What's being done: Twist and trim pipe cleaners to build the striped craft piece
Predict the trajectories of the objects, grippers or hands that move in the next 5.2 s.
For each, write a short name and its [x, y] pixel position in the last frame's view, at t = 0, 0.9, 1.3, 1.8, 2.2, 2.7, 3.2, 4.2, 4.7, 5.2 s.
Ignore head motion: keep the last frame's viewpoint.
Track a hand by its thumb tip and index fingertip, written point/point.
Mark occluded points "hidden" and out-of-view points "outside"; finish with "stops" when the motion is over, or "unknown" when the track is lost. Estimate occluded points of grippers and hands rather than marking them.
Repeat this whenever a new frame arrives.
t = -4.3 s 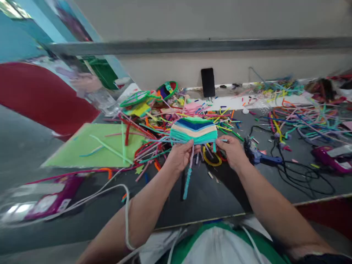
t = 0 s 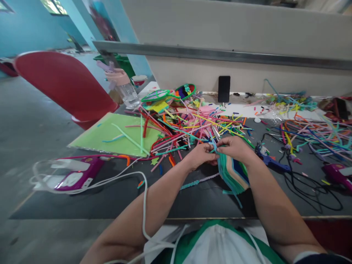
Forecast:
striped pipe cleaner fan with a teal-wrapped handle: [232, 169] [229, 173] [231, 174] [235, 175] [220, 136] [208, 122] [208, 121] [220, 126] stops
left hand: [221, 157]/[218, 154] [210, 143]/[210, 143] [215, 148]/[214, 146] [223, 161]/[220, 161] [205, 136]/[199, 138] [194, 129]/[190, 131] [195, 130]/[191, 131] [202, 134]/[200, 134] [200, 133]/[197, 133] [199, 132]/[197, 134]
right hand: [219, 149]/[215, 148] [214, 153]/[210, 153] [216, 150]/[216, 152] [218, 152]/[219, 154] [253, 122]/[248, 120] [222, 143]/[224, 135] [226, 138]/[222, 133] [223, 135]/[221, 141] stops

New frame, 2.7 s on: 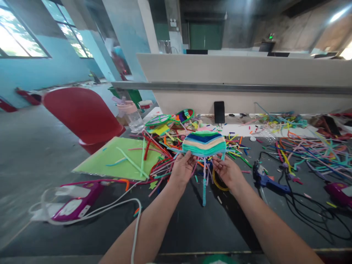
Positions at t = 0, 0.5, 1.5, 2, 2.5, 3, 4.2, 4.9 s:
striped pipe cleaner fan with a teal-wrapped handle: [204, 144] [204, 144] [215, 148] [216, 148] [215, 148] [216, 148] [211, 148] [199, 144]
left hand: [191, 152]/[188, 154] [192, 153]/[189, 153] [199, 156]/[197, 156] [196, 156]/[194, 155] [196, 155]/[194, 156] [196, 155]/[195, 154] [206, 161]/[206, 159] [199, 155]/[197, 153]
right hand: [218, 164]/[219, 156] [221, 159]/[218, 155] [218, 157]/[217, 163] [218, 157]/[217, 162] [217, 157]/[217, 162] [217, 157]/[216, 162] [213, 162]/[213, 163] [213, 168]/[207, 162]

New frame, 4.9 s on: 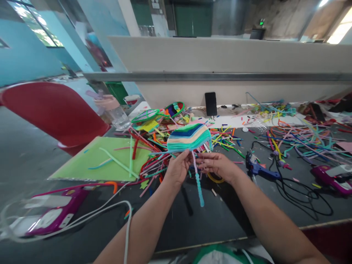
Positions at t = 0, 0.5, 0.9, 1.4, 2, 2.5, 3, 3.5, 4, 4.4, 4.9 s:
striped pipe cleaner fan with a teal-wrapped handle: [189, 139] [198, 141] [196, 143] [197, 145] [200, 146] [198, 144] [223, 176] [223, 173] [222, 172] [223, 171] [225, 177]
left hand: [190, 150]/[188, 149] [197, 154]/[196, 152] [199, 157]/[199, 155] [203, 158]/[201, 159] [202, 159]/[202, 160] [199, 158]/[199, 159] [215, 187]/[215, 189] [214, 177]/[213, 178] [213, 176]/[212, 178] [213, 176]/[213, 177] [216, 181]/[214, 182]
right hand: [205, 162]/[199, 156] [217, 149]/[216, 147] [215, 149]/[214, 149] [216, 148]/[216, 147] [216, 151]/[214, 141] [227, 145]/[217, 139] [222, 169]/[215, 166] [220, 166]/[215, 161] [218, 164]/[214, 160] [219, 166]/[212, 154] [211, 159]/[206, 156]

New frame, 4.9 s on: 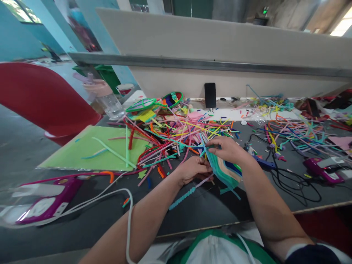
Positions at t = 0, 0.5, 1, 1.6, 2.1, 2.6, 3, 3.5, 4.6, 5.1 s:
striped pipe cleaner fan with a teal-wrapped handle: [224, 167] [224, 168] [226, 171] [222, 174] [222, 171] [222, 173] [225, 173] [226, 176] [224, 180] [227, 179]
left hand: [215, 170]/[213, 171] [216, 172]/[214, 172] [205, 167]/[210, 162] [199, 151]/[203, 148] [204, 159]/[201, 161] [208, 162]/[204, 167] [207, 165]/[206, 162] [207, 168]/[205, 169] [206, 163]/[205, 162] [194, 142]/[196, 144]
right hand: [211, 150]/[206, 147] [209, 152]/[206, 150] [211, 153]/[209, 153] [206, 160]/[203, 159] [208, 155]/[206, 155] [208, 155]/[204, 156] [211, 152]/[208, 153] [214, 154]/[209, 154] [210, 156]/[207, 156] [212, 159]/[209, 158]

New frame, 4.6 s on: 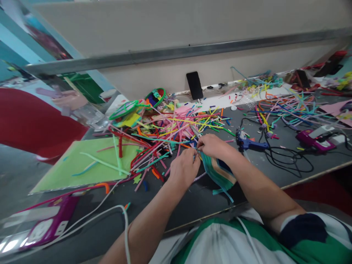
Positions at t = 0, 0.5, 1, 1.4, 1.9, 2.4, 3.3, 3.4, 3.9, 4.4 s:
striped pipe cleaner fan with a teal-wrapped handle: [218, 169] [220, 167] [221, 166] [212, 155] [222, 147] [173, 113] [201, 114] [199, 115] [192, 119] [200, 131]
left hand: [197, 156]/[197, 155] [178, 139]/[183, 140] [204, 159]/[201, 162] [195, 150]/[194, 153] [206, 166]/[205, 166] [185, 142]/[185, 143] [174, 140]/[178, 138] [166, 137]/[173, 136] [168, 138]/[170, 140] [183, 148]/[181, 149]
right hand: [201, 149]/[198, 149] [202, 151]/[199, 151] [203, 148]/[199, 148] [208, 139]/[205, 138] [215, 129]/[214, 127] [206, 134]/[203, 125] [206, 129]/[208, 130] [204, 130]/[205, 131] [197, 142]/[193, 135] [236, 150]/[227, 143]

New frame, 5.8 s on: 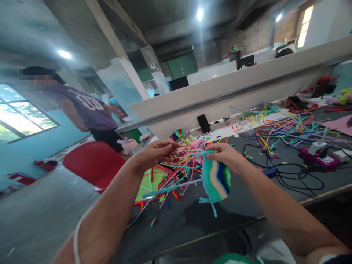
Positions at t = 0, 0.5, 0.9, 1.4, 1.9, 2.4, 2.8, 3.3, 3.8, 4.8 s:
striped pipe cleaner fan with a teal-wrapped handle: [216, 177] [209, 179] [210, 175] [210, 174] [213, 177] stops
left hand: [173, 147]/[178, 147] [197, 149]/[197, 148] [199, 159]/[199, 157] [204, 158]/[203, 156] [206, 159]/[208, 158] [204, 157]/[206, 153] [204, 160]/[204, 161] [204, 160]/[204, 160] [205, 156]/[205, 155] [202, 161]/[203, 163]
right hand: [205, 157]/[204, 152] [204, 155]/[202, 151] [204, 158]/[203, 156] [204, 159]/[203, 158] [205, 160]/[204, 162] [204, 162]/[204, 164] [204, 163]/[204, 164] [204, 163]/[205, 163] stops

